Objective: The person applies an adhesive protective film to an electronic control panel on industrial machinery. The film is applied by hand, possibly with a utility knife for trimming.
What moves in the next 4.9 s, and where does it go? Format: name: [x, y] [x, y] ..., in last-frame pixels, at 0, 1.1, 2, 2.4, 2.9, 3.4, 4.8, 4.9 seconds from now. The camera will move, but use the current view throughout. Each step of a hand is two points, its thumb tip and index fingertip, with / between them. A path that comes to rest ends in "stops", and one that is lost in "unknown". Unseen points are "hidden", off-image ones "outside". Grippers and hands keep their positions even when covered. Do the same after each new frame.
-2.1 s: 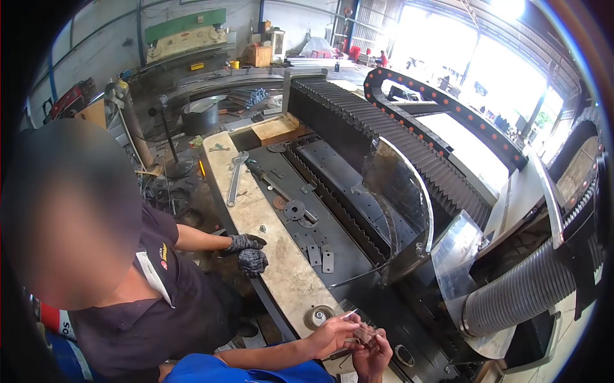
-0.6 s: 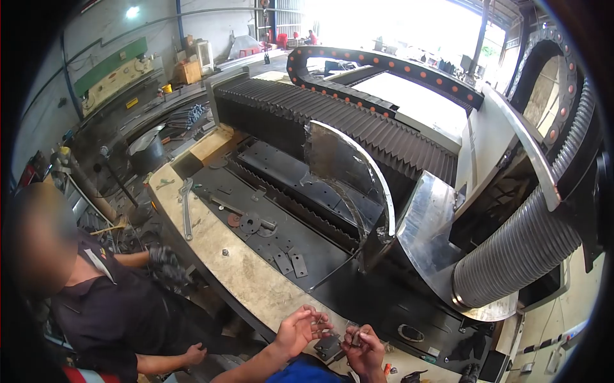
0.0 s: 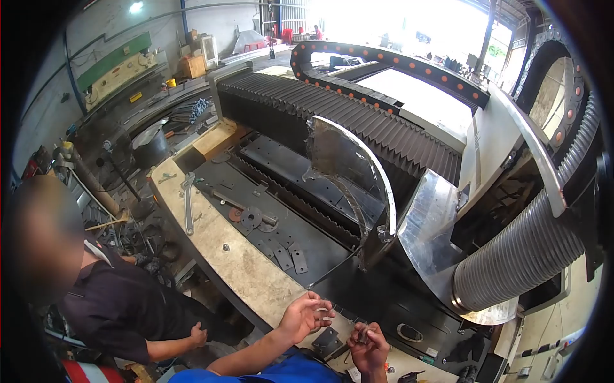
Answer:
clear adhesive tape strip: [343, 320] [322, 338] [354, 350] [361, 349] [379, 340] [405, 303] [421, 271] [421, 271]
left hand: [314, 301]/[317, 301] [293, 322]/[296, 322] [278, 304]/[286, 297] [334, 334]/[357, 345] [353, 331]/[359, 333] [393, 292]/[394, 294] [410, 263]/[411, 264] [411, 264]/[411, 265]
right hand: [371, 332]/[369, 332] [358, 351]/[356, 351] [369, 351]/[367, 351] [376, 352]/[374, 351] [404, 347]/[403, 346] [425, 306]/[424, 304] [437, 277]/[434, 275] [437, 277]/[434, 275]

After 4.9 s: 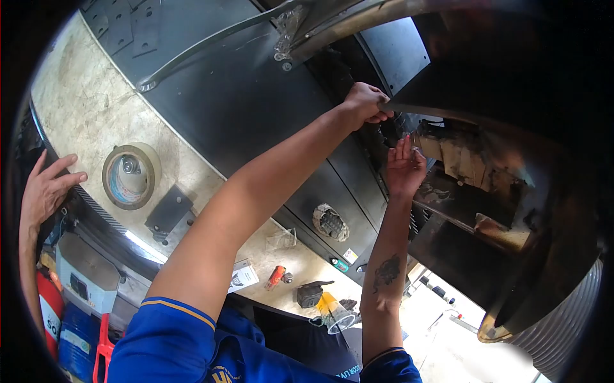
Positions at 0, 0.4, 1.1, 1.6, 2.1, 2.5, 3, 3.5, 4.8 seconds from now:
clear adhesive tape strip: [403, 126] [403, 125] [397, 132] [396, 128] [395, 139] stops
oval handheld remote control: [331, 223] [331, 223] [331, 223] [331, 223] [331, 223] [320, 236] [247, 342] [208, 347] [143, 325]
left hand: [390, 101]/[390, 104] [389, 101]/[391, 106] [388, 93]/[386, 101] [382, 109]/[378, 112] [283, 174]/[285, 176] [234, 241]/[239, 242] outside/[267, 356] outside/[230, 365] [146, 379]/[127, 305]
right hand: [418, 154]/[416, 148] [421, 156]/[417, 147] [433, 163]/[412, 137] [431, 162]/[410, 137] [343, 215]/[361, 193] [322, 235]/[330, 231] outside/[280, 351] outside/[273, 378] [413, 157]/[407, 153]

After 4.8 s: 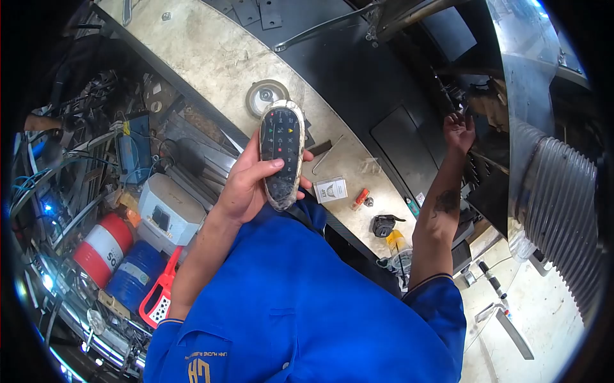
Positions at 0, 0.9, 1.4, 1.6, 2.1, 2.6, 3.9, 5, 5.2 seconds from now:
oval handheld remote control: [282, 153] [278, 152] [280, 148] [280, 147] [278, 147] [275, 145] [279, 152] [325, 158] [327, 160]
left hand: [281, 162]/[288, 125] [277, 162]/[284, 127] [281, 176]/[281, 121] [282, 183]/[280, 119] [288, 184]/[279, 123] [282, 187]/[276, 121] [269, 134]/[289, 139] [349, 159]/[348, 148] [378, 153]/[375, 144]

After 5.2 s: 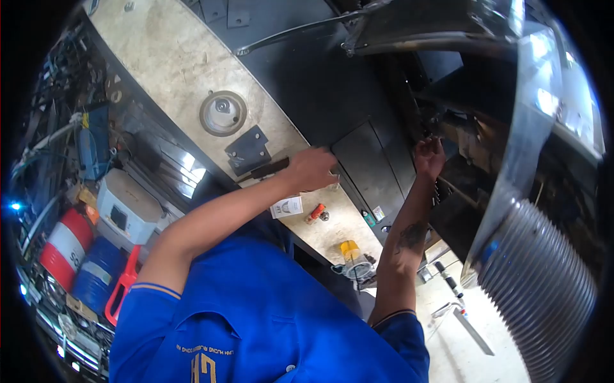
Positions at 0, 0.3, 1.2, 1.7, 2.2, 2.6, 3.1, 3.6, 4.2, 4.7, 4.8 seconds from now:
clear adhesive tape strip: [428, 132] [426, 133] [428, 128] [427, 128] [372, 154] [331, 331] outside outside outside outside outside
left hand: [338, 177]/[336, 166] [421, 120]/[416, 135] [428, 109]/[424, 108] [420, 109]/[418, 109] [359, 150]/[360, 152] [271, 362]/[278, 359] outside outside outside outside outside
right hand: [438, 141]/[438, 138] [437, 140]/[435, 136] [438, 141]/[440, 137] [434, 140]/[437, 138] [401, 191]/[417, 183] [363, 362]/[399, 348] outside outside outside outside outside

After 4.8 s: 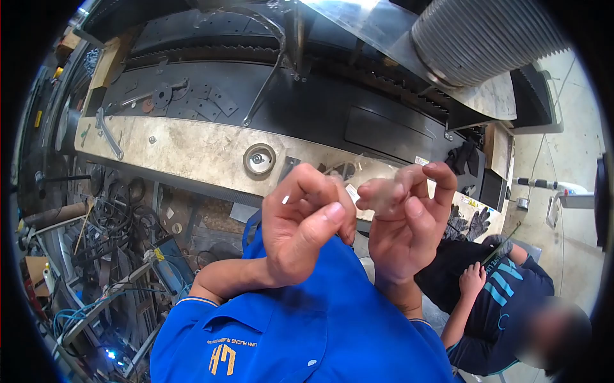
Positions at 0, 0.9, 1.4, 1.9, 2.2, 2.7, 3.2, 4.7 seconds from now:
clear adhesive tape strip: [351, 179] [278, 181] [239, 180] [229, 178] [243, 170] [227, 198] [215, 207] [213, 218]
metal hex key: hidden hidden hidden [322, 217] [354, 157] [405, 89] [411, 75] [416, 66]
left hand: [336, 207]/[331, 209] [261, 192]/[264, 187] [241, 196]/[243, 190] [234, 192]/[235, 185] [241, 186]/[241, 179] [230, 208]/[231, 202] [215, 217]/[217, 211] [215, 227]/[215, 221]
right hand: [415, 203]/[435, 162] [327, 193]/[331, 194] [322, 196]/[327, 194] [318, 211]/[320, 215] [347, 173]/[344, 173] [408, 80]/[401, 82] [413, 78]/[406, 80] [413, 68]/[403, 63]

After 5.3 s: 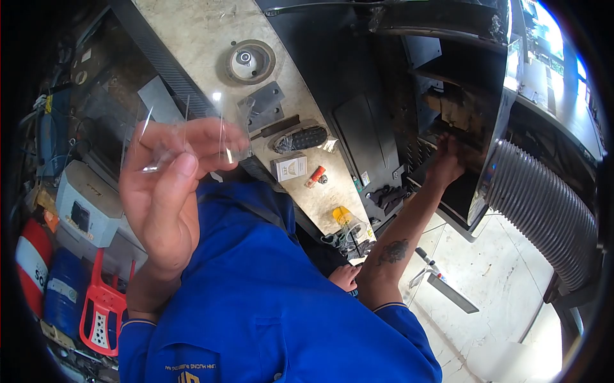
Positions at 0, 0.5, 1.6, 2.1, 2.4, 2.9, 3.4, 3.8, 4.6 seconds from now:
clear adhesive tape strip: [190, 132] hidden [378, 122] [386, 115] [384, 89] [403, 90] [411, 91] stops
metal hex key: [464, 145] [463, 147] [285, 150] [281, 112] stops
right hand: [453, 139]/[453, 135] [448, 142]/[440, 142] [293, 165]/[292, 162] [396, 130]/[383, 117] [403, 113]/[396, 104] [414, 107]/[410, 102] [420, 107]/[418, 102] stops

